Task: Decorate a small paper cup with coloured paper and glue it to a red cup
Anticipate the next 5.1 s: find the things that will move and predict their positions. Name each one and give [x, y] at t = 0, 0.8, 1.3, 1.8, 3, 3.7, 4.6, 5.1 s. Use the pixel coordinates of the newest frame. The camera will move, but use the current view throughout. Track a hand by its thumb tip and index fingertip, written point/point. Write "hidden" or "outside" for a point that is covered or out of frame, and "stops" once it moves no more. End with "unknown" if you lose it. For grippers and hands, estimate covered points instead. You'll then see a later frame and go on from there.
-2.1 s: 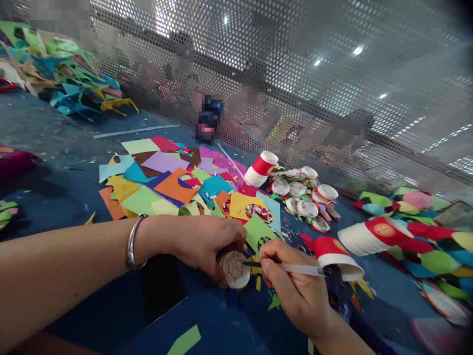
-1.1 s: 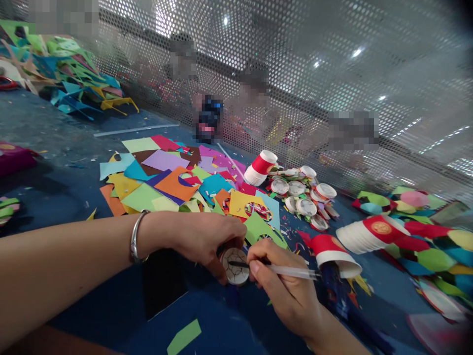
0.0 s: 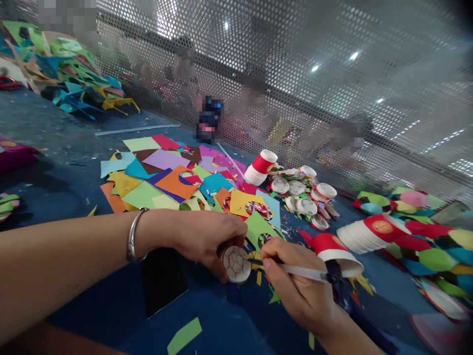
small paper cup piece with drawn shell pattern and green paper base: [236, 264] [234, 264] [234, 264] [235, 267] [235, 272] [254, 244] [257, 239] [260, 229]
translucent pen with black tip: [291, 269] [274, 268] [276, 251] [278, 258] [278, 264] [303, 260] [308, 262] [313, 260]
left hand: [223, 281]/[238, 250] [221, 280]/[240, 252] [222, 284]/[239, 249] [225, 287]/[235, 253] [224, 291]/[237, 251] [243, 251]/[255, 227] [251, 246]/[246, 233] [255, 240]/[248, 222]
right hand: [269, 256]/[266, 270] [253, 259]/[246, 269] [259, 254]/[260, 264] [259, 249]/[263, 267] [262, 257]/[261, 265] [271, 232]/[269, 226] [273, 235]/[275, 229] [277, 232]/[277, 227]

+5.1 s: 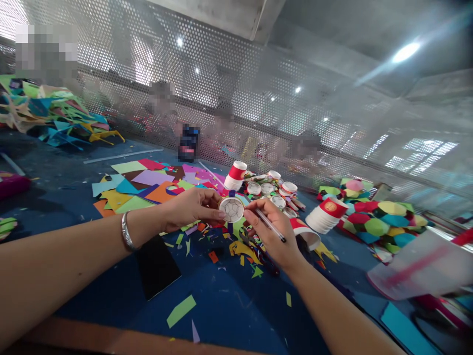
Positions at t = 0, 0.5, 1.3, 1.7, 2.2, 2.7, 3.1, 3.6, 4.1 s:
small paper cup piece with drawn shell pattern and green paper base: [231, 210] [229, 203] [218, 212] [223, 240] [212, 253] [215, 257] [224, 263] stops
translucent pen with black tip: [266, 221] [259, 228] [245, 231] [244, 229] [245, 236] [237, 250] stops
blue hot glue gun: [307, 253] [307, 253] [307, 253] [307, 253] [307, 253] [307, 253] [307, 253] [319, 272] [317, 272]
left hand: [230, 220]/[225, 211] [226, 210]/[224, 202] [210, 213]/[211, 213] [213, 250]/[218, 246] [214, 273]/[218, 247] [203, 281]/[220, 248] [227, 286]/[226, 242] [223, 236]/[214, 242] [214, 248]/[207, 252]
right hand: [246, 213]/[247, 212] [244, 220]/[242, 219] [243, 226]/[232, 223] [244, 224]/[235, 217] [246, 230]/[231, 226] [258, 224]/[248, 223] [310, 252]/[300, 243] [325, 282]/[318, 263] [324, 281]/[315, 259]

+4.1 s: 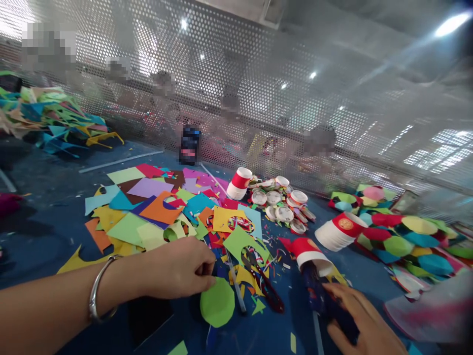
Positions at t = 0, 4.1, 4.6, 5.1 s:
blue hot glue gun: [327, 302] hidden hidden [359, 336]
red and white paper cup: [310, 256] hidden hidden [308, 309]
left hand: [210, 283]/[202, 287] [227, 252]/[230, 251] [214, 236]/[227, 239] [217, 240]/[228, 243]

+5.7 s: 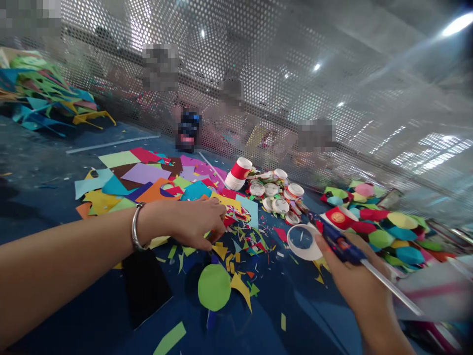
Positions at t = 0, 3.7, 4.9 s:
blue hot glue gun: [337, 240] [272, 287] [275, 291]
red and white paper cup: [306, 241] [301, 252] [301, 252]
left hand: [212, 249]/[212, 244] [199, 234]/[201, 239] [201, 256]/[192, 257]
right hand: [320, 238]/[329, 240] [253, 294]/[253, 290] [258, 299]/[258, 300]

